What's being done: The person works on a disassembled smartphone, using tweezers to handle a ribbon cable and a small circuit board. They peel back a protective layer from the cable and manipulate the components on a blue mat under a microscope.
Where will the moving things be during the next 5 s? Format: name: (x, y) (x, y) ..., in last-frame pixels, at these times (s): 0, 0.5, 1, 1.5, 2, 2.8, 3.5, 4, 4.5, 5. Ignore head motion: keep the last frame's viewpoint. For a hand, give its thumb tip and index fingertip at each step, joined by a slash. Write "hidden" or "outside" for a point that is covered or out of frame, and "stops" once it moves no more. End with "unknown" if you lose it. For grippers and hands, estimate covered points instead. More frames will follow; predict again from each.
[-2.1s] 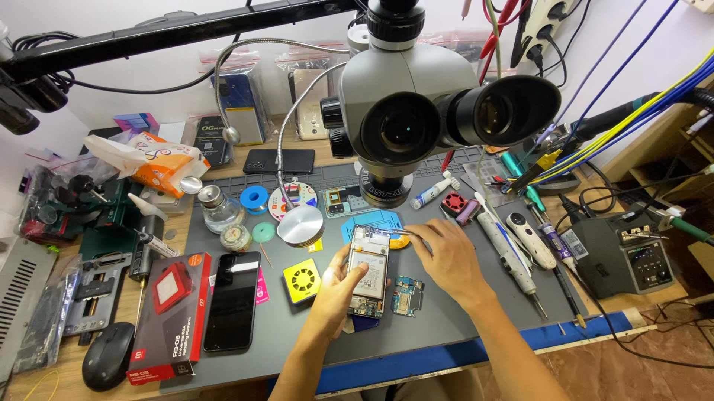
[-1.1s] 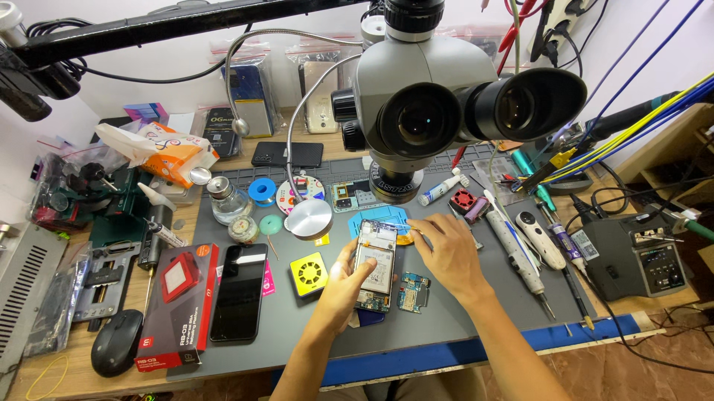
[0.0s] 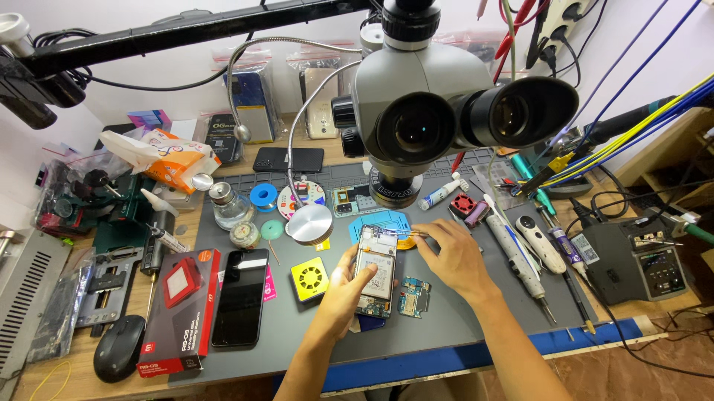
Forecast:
opened smartphone with exposed battery: (376, 272) (376, 272) (376, 271) (375, 272) (376, 272) (375, 272) (373, 272) (373, 271) (371, 278) (407, 310)
left hand: (374, 264)/(370, 243) (373, 265)/(365, 243) (374, 265)/(367, 242) (374, 265)/(365, 243) (374, 265)/(366, 243) (374, 264)/(367, 241) (372, 265)/(368, 244) (373, 266)/(365, 243) (369, 271)/(360, 246) (408, 298)/(405, 274)

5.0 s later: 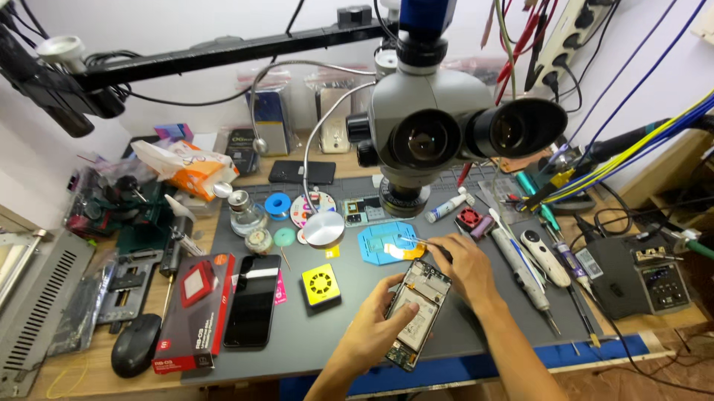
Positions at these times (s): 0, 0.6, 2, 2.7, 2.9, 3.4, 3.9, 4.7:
opened smartphone with exposed battery: (414, 314) (306, 301) (312, 283) stops
left hand: (416, 301)/(413, 278) (299, 293)/(288, 273) (411, 325)/(399, 303) (428, 319)/(405, 296) (429, 321)/(405, 297) stops

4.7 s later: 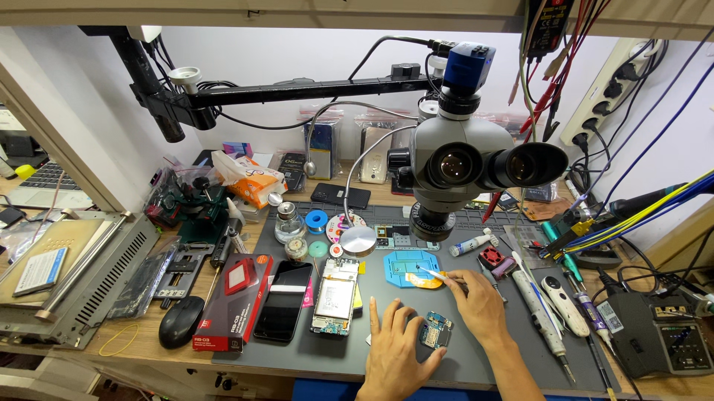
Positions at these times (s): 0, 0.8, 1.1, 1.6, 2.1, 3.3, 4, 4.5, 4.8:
small blue-green circuit board: (436, 331) (436, 331) (438, 330) (430, 323) (429, 320) (412, 269) stops
left hand: (444, 350)/(422, 323) (434, 331)/(417, 316) (454, 350)/(417, 329) (398, 314)/(397, 302) (445, 331)/(410, 296) (413, 285)/(404, 251) stops

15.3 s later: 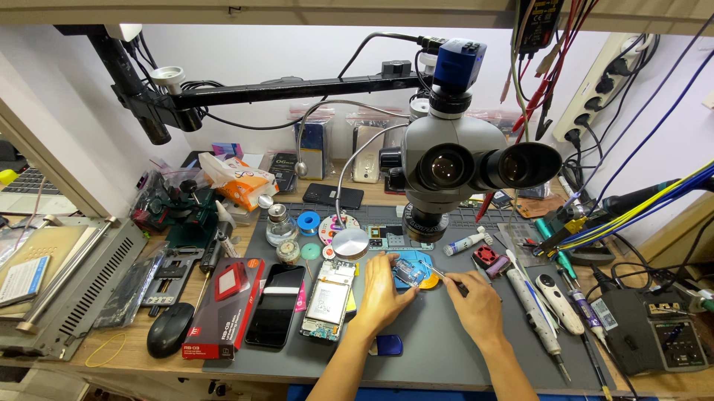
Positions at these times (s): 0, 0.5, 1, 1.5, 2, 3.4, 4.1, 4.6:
metal tweezers with dark grip: (447, 278) (447, 279) (443, 280) (444, 277) (452, 278) (431, 264) (431, 263) (466, 293)
small blue-green circuit board: (407, 272) (406, 271) (407, 271) (407, 273) (408, 273) (426, 313) stops
left hand: (416, 289)/(397, 257) (416, 290)/(397, 257) (416, 289)/(397, 257) (417, 293)/(397, 258) (414, 293)/(400, 258) (335, 302)/(332, 290) (340, 303)/(336, 292) (438, 329)/(418, 284)
right hand: (447, 281)/(446, 277) (446, 281)/(446, 277) (441, 284)/(438, 276) (442, 279)/(440, 276) (450, 277)/(449, 276) (433, 262)/(431, 274) (435, 257)/(433, 267) (467, 298)/(467, 293)

